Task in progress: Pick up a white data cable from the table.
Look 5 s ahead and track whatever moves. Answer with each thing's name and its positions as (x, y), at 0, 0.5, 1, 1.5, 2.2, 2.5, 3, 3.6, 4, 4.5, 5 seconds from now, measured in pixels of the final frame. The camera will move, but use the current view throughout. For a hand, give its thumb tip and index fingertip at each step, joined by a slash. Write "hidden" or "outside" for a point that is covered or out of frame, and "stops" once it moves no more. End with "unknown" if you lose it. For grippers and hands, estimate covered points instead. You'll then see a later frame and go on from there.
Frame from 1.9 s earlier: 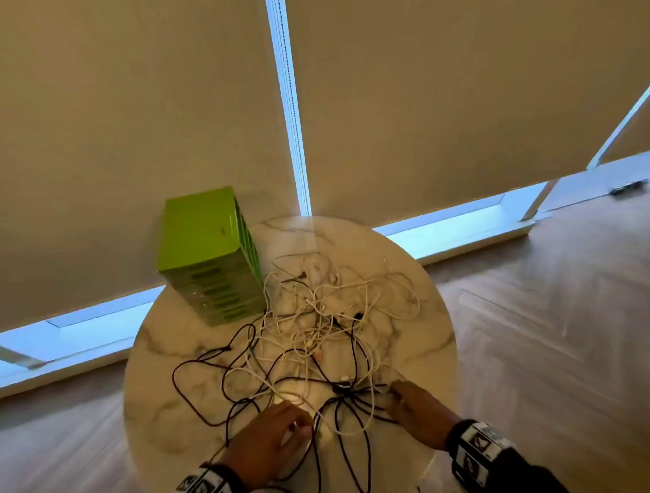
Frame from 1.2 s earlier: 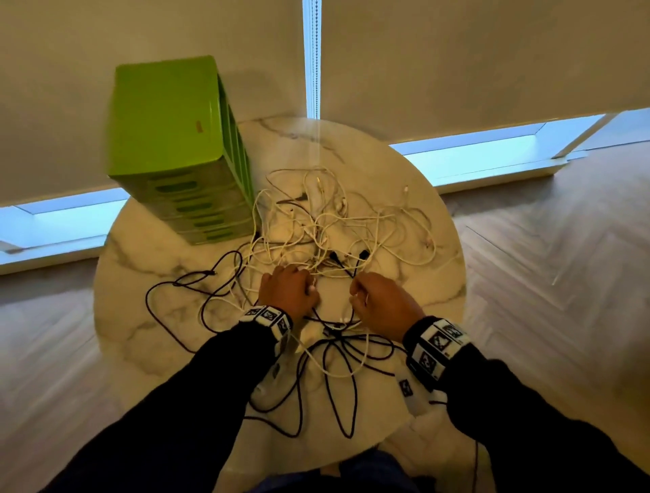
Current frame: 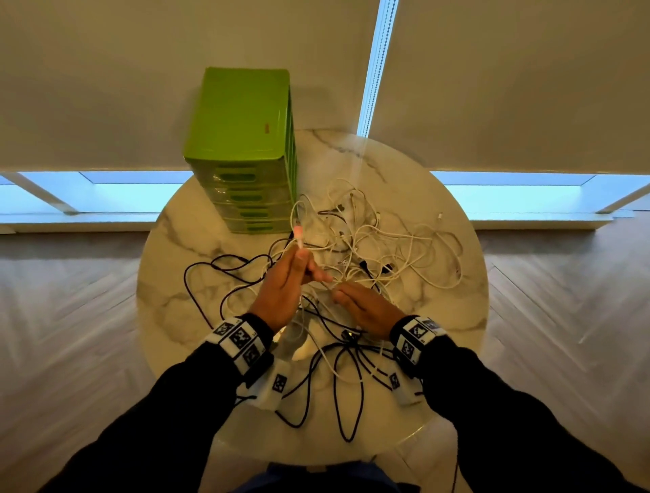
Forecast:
white cable with pink plug: (320, 280) (303, 274) (298, 256) (292, 257) (227, 204) (286, 251) (399, 259) (486, 337) (426, 339) (407, 275) (344, 287)
left hand: (300, 249)/(312, 270) (297, 254)/(314, 281) (248, 211)/(266, 237) (286, 245)/(307, 265) (201, 185)/(223, 203) (287, 247)/(294, 237) (383, 233)/(407, 241) (465, 296)/(479, 313) (433, 284)/(447, 307) (369, 224)/(389, 249) (353, 229)/(363, 250)
right hand: (336, 296)/(335, 306) (321, 256)/(330, 268) (336, 283)/(339, 301) (304, 258)/(309, 276) (339, 262)/(344, 277) (299, 254)/(298, 267) (471, 293)/(464, 290) (467, 364)/(457, 373) (431, 390)/(463, 325) (474, 299)/(460, 303) (378, 391)/(381, 391)

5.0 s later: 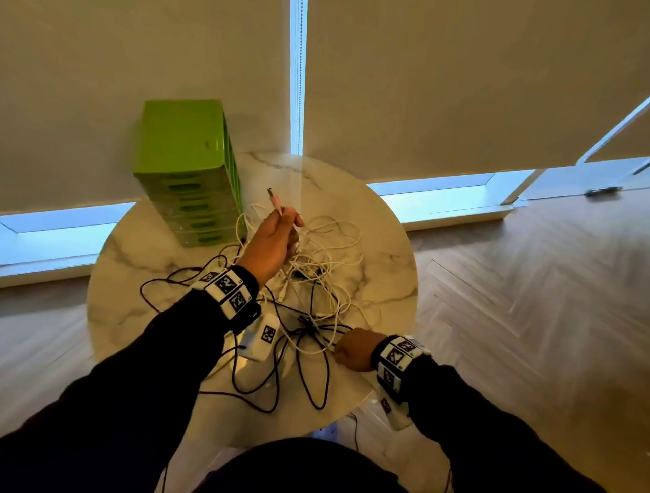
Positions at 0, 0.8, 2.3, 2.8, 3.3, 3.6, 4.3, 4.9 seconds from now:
white cable with pink plug: (287, 254) (262, 307) (263, 283) (212, 267) (259, 284) (256, 281) (255, 276) (250, 280)
white USB cable: hidden (284, 276) (268, 249) (243, 251) (264, 253) (258, 262) (256, 235) (257, 260)
left hand: (288, 208)/(300, 225) (248, 271)/(263, 277) (254, 235)/(269, 235) (151, 183)/(180, 199) (249, 237)/(276, 266) (230, 213)/(255, 236) (244, 217)/(269, 233) (267, 242)/(267, 250)
right hand: (335, 355)/(340, 358) (301, 294)/(287, 289) (274, 256)/(276, 273) (310, 290)/(315, 303) (266, 261)/(269, 268) (266, 286)/(276, 298) (256, 253)/(259, 268) (260, 271)/(259, 278)

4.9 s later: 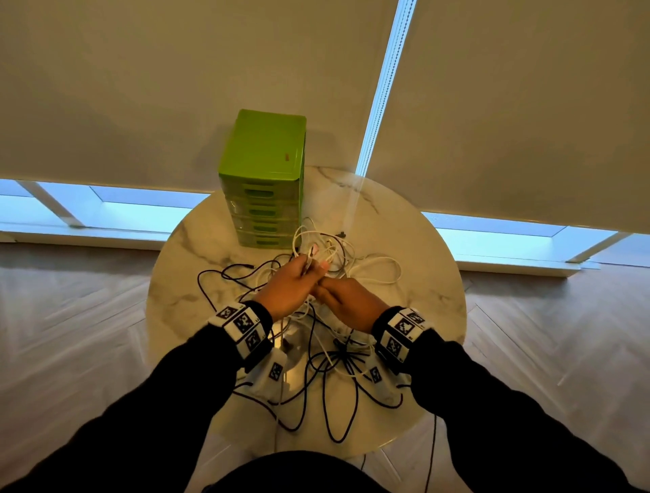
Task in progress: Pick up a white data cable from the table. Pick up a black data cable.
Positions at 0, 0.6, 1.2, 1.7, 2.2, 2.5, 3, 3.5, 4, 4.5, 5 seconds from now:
white cable with pink plug: (303, 295) (269, 294) (376, 315) (401, 355) (384, 327) (352, 312) (367, 315) (353, 274) (311, 317) (309, 325) (325, 314)
white USB cable: (313, 276) (311, 264) (425, 298) (459, 331) (405, 309) (415, 280) (368, 316) (355, 278) (313, 322) (312, 329) (328, 319)
white USB cable: hidden hidden hidden hidden hidden hidden hidden hidden (349, 293) (353, 290) (345, 251)
left hand: (328, 261)/(324, 269) (276, 214)/(279, 224) (410, 250)/(402, 267) (440, 293)/(437, 309) (410, 270)/(414, 293) (370, 246)/(374, 265) (389, 251)/(393, 275) (350, 215)/(334, 224) (327, 282)/(320, 275) (325, 291)/(324, 286) (336, 262)/(337, 267)
right hand: (314, 288)/(311, 294) (349, 259)/(338, 259) (453, 333)/(446, 339) (459, 352)/(450, 365) (396, 334)/(406, 307) (440, 322)/(433, 331) (351, 328)/(343, 337) (371, 284)/(369, 309) (352, 304)/(350, 308) (357, 300)/(360, 303) (351, 249)/(351, 256)

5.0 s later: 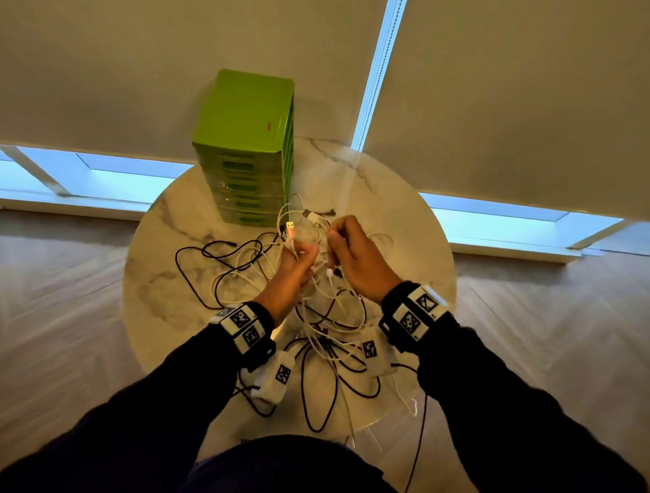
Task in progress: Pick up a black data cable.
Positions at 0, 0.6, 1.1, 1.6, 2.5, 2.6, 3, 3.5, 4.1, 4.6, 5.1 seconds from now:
white cable with pink plug: (302, 300) (292, 305) (271, 278) (264, 290) (242, 270) (245, 280) (274, 289) (236, 267) (264, 280) (233, 271) (296, 286)
white USB cable: (305, 305) (295, 310) (276, 285) (267, 295) (250, 278) (253, 286) (278, 292) (241, 273) (268, 285) (237, 277) (297, 291)
white USB cable: (325, 234) (302, 261) (294, 265) (305, 247) (285, 246) (297, 251) (292, 253) (275, 231) (285, 227) (268, 225) (330, 234)
left hand: (315, 245)/(317, 250) (293, 239)/(306, 239) (243, 198)/(265, 211) (270, 222)/(283, 247) (209, 172)/(230, 193) (243, 191)/(259, 210) (297, 220)/(305, 238) (217, 172)/(234, 193) (282, 207)/(298, 230) (225, 170)/(241, 181) (330, 205)/(335, 219)
right hand: (331, 232)/(331, 239) (304, 268)/(305, 273) (309, 287)/(315, 300) (335, 246)/(334, 267) (332, 265)/(339, 286) (328, 246)/(330, 269) (289, 264)/(293, 277) (321, 263)/(324, 280) (282, 235)/(279, 247) (305, 287)/(312, 303) (313, 257)/(315, 256)

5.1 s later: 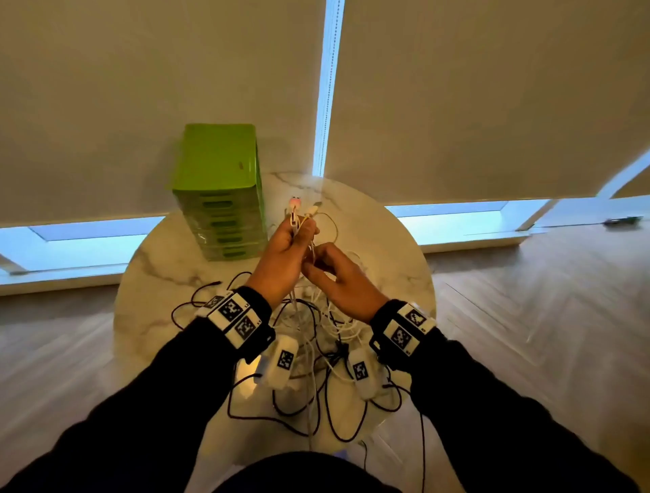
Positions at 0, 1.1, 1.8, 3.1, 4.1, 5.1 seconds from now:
white cable with pink plug: (296, 295) (405, 347) (404, 329) (400, 281) (322, 309) (325, 309)
white USB cable: (298, 299) (406, 351) (405, 333) (403, 283) (325, 312) (329, 313)
white USB cable: (317, 244) (446, 319) (411, 320) (406, 286) (329, 310) (330, 308)
black USB cable: (318, 288) (318, 288) (318, 288) (318, 288) (372, 271) (376, 196)
left hand: (313, 218)/(318, 231) (447, 289)/(459, 308) (419, 272)/(435, 292) (377, 217)/(382, 233) (323, 259)/(313, 263) (310, 248)/(327, 261)
right hand: (306, 267)/(307, 266) (433, 325)/(430, 320) (401, 351)/(410, 307) (409, 305)/(428, 318) (350, 292)/(352, 290) (376, 180)/(374, 181)

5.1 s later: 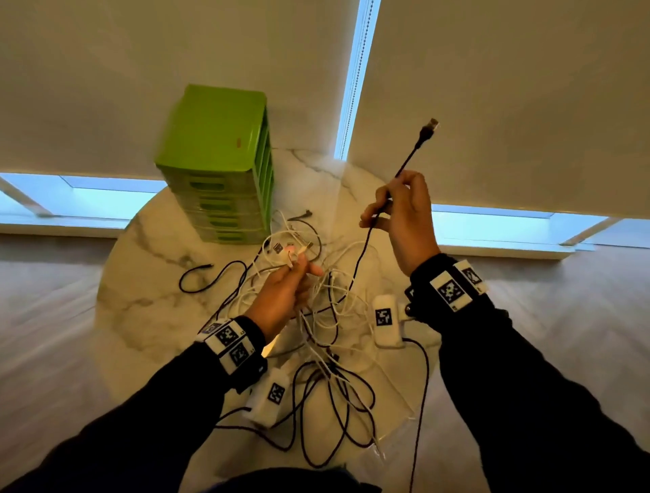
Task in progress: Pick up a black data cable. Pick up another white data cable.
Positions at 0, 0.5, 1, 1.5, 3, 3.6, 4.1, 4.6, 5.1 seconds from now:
white cable with pink plug: (307, 330) (285, 335) (237, 327) (206, 328) (233, 325) (323, 365) (389, 373) (390, 383) (416, 352)
white USB cable: (310, 335) (289, 341) (243, 331) (210, 333) (237, 330) (326, 370) (392, 380) (390, 390) (357, 365)
white USB cable: (313, 330) (292, 341) (250, 329) (217, 330) (243, 328) (318, 368) (383, 377) (380, 389) (350, 364)
black USB cable: (371, 229) (289, 280) (277, 302) (268, 245) (263, 274) (369, 313) (458, 344) (404, 352) (372, 321)
left hand: (301, 255)/(319, 273) (275, 256)/(302, 268) (188, 226)/(212, 264) (199, 235)/(216, 269) (215, 224)/(228, 245) (360, 271)/(362, 295) (448, 294)/(443, 327) (434, 305)/(438, 338) (397, 281)/(407, 306)
right hand: (393, 185)/(389, 187) (288, 288)/(289, 292) (310, 320)/(314, 341) (303, 268)/(305, 292) (284, 306)/(290, 328) (370, 350)/(390, 293) (508, 372)/(490, 382) (395, 384)/(392, 361) (452, 408)/(443, 416)

